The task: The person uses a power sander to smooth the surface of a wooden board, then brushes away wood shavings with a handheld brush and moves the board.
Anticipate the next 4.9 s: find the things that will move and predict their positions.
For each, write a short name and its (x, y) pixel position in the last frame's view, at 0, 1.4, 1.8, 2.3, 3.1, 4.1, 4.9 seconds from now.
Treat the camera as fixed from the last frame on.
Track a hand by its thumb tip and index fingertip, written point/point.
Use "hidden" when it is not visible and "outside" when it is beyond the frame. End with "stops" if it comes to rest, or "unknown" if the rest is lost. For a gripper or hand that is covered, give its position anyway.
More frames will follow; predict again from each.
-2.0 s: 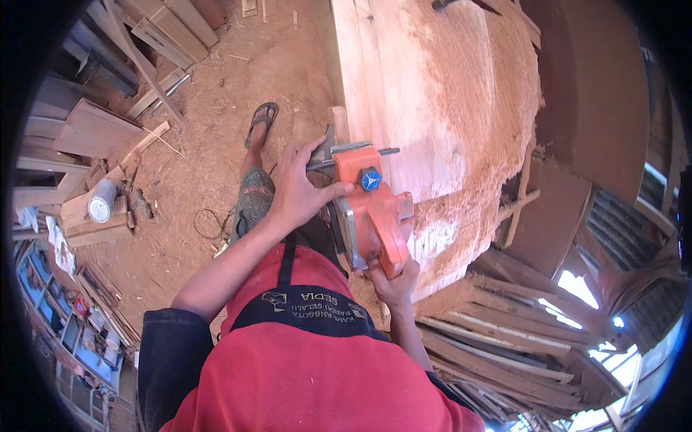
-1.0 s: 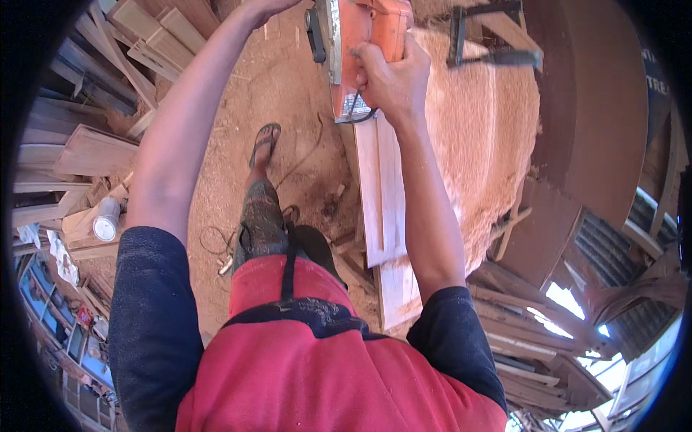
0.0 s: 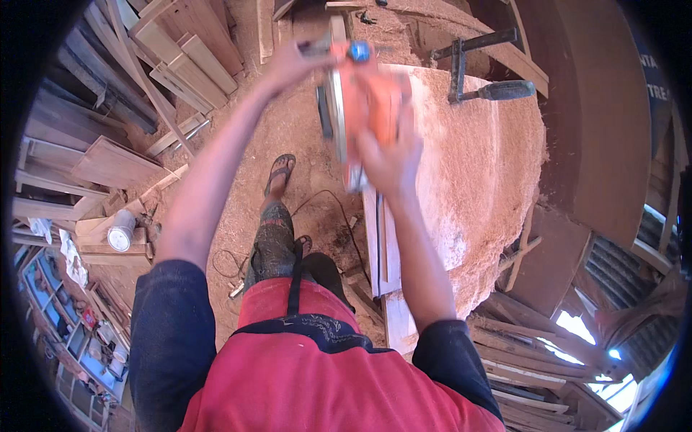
orange electric planer: (365, 108) (354, 96) (378, 306) (360, 105) (376, 271) (378, 307) (351, 83)
left hand: (342, 63)/(318, 38) (334, 50)/(319, 34) (361, 294)/(339, 252) (336, 61)/(316, 37) (355, 251)/(332, 207) (361, 289)/(339, 247) (327, 35)/(313, 25)
right hand: (365, 125)/(380, 110) (355, 110)/(370, 99) (377, 339)/(383, 329) (360, 122)/(373, 109) (371, 314)/(381, 301) (376, 338)/(383, 333) (351, 100)/(360, 95)

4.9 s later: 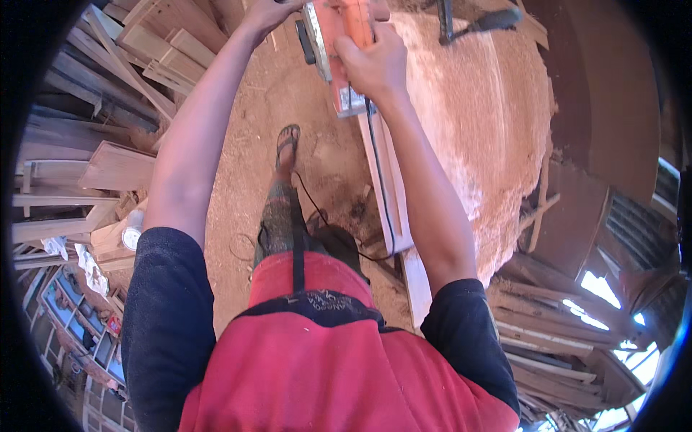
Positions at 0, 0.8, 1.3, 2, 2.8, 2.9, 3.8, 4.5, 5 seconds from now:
orange electric planer: (342, 38) (371, 142) (354, 78) (381, 192) (383, 176) (392, 240) (373, 106) (368, 101) (399, 251)
left hand: outside (341, 116)/(310, 81) (328, 43)/(307, 31) (354, 170)/(326, 124) (357, 142)/(333, 103) (370, 215)/(347, 170) (315, 98)/(313, 60) outside outside
right hand: (341, 48)/(351, 44) (371, 194)/(383, 176) (357, 103)/(374, 90) (380, 243)/(389, 229) (382, 212)/(397, 198) (391, 278)/(402, 267) (375, 162)/(382, 151) (375, 117)/(389, 109) (399, 292)/(406, 284)

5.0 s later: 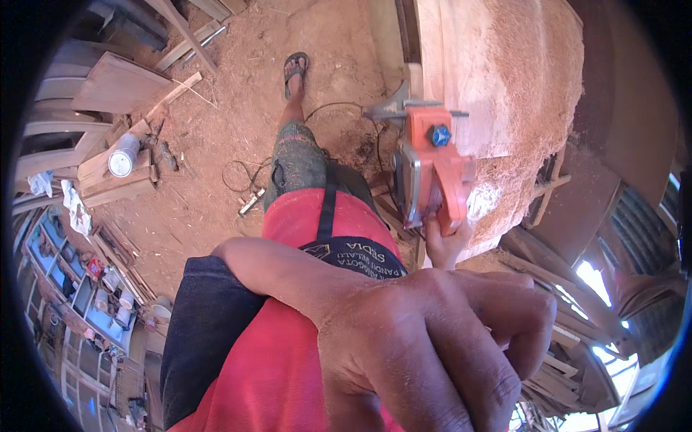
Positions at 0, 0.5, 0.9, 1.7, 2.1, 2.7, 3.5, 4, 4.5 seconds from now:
orange electric planer: (435, 165) outside outside outside outside (436, 130) (436, 143) (436, 137) (425, 0)
right hand: (431, 214)/(439, 206) (439, 16)/(445, 18) outside (440, 15)/(447, 16) outside (437, 178)/(443, 170) (438, 185)/(446, 176) (431, 186)/(439, 178) (439, 6)/(445, 10)

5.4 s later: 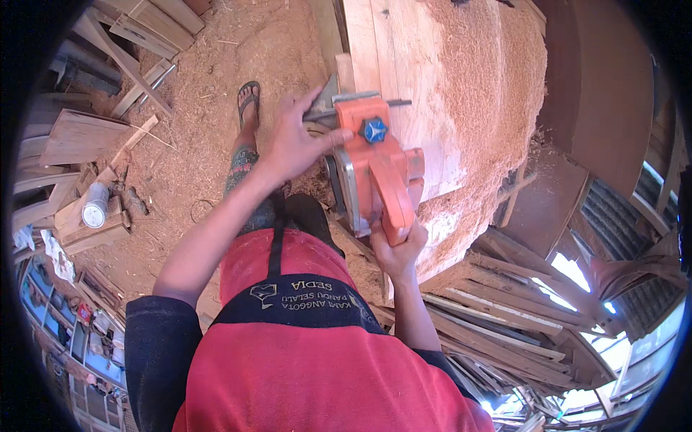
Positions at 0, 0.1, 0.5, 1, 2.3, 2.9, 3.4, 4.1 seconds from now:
orange electric planer: (378, 171) (375, 143) (366, 27) (310, 192) outside (371, 82) outside outside
left hand: (347, 138)/(320, 89) (343, 108)/(317, 63) outside (265, 148)/(229, 112) outside (342, 46)/(310, 13) outside outside
right hand: (375, 224)/(386, 210) (373, 198)/(384, 183) (362, 32)/(374, 27) (324, 251)/(341, 222) outside (373, 152)/(383, 138) outside (364, 5)/outside

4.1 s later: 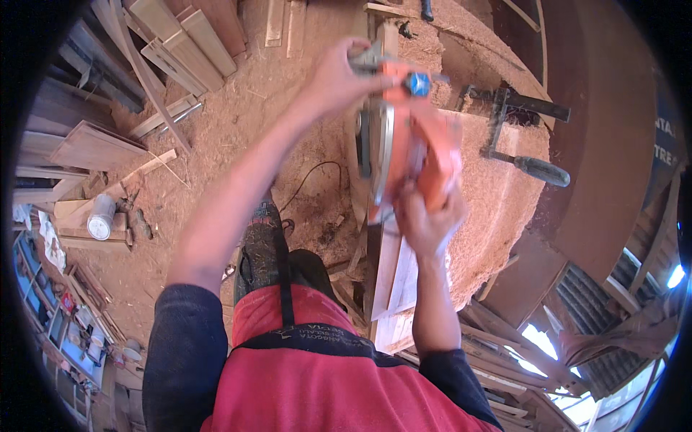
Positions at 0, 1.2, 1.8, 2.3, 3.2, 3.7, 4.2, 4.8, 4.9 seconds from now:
orange electric planer: (411, 140) (411, 130) (382, 319) (393, 256) (406, 243) (400, 206) (398, 68) (285, 264) (319, 272)
left hand: (392, 82)/(364, 46) (396, 65)/(371, 33) (370, 308)/(358, 275) (379, 224)/(360, 180) (390, 201)/(367, 149) (381, 168)/(356, 126) (361, 17)/outside (251, 248)/(223, 230) (286, 253)/(255, 226)
right hand: (409, 185)/(420, 172) (418, 167)/(425, 158) (379, 352)/(385, 345) (391, 299)/(396, 292) (399, 282)/(411, 272) (392, 260)/(401, 249) (389, 126)/(408, 119) (312, 306)/(315, 291) (336, 315)/(342, 304)

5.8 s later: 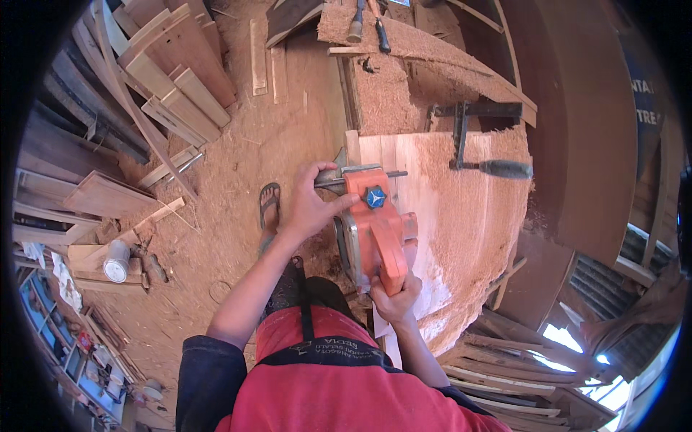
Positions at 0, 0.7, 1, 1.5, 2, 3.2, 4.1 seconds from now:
orange electric planer: (376, 227) (375, 162) (365, 152) (389, 169) (426, 384) (447, 357) (447, 357)
black metal F-clamp: (476, 149) (476, 149) (476, 149) (476, 149) (476, 149) (476, 149) (489, 120)
left hand: (355, 200)/(332, 168) (345, 135)/(325, 109) (339, 122)/(321, 99) (193, 62)/(235, 16) (281, 260)/(279, 261) (401, 147)/(394, 139) (471, 114)/(462, 112)
right hand: (375, 279)/(382, 273) (366, 223)/(375, 216) (363, 203)/(374, 193) (414, 304)/(412, 254) (421, 386)/(429, 378) (459, 331)/(459, 331) (513, 136)/(509, 142)

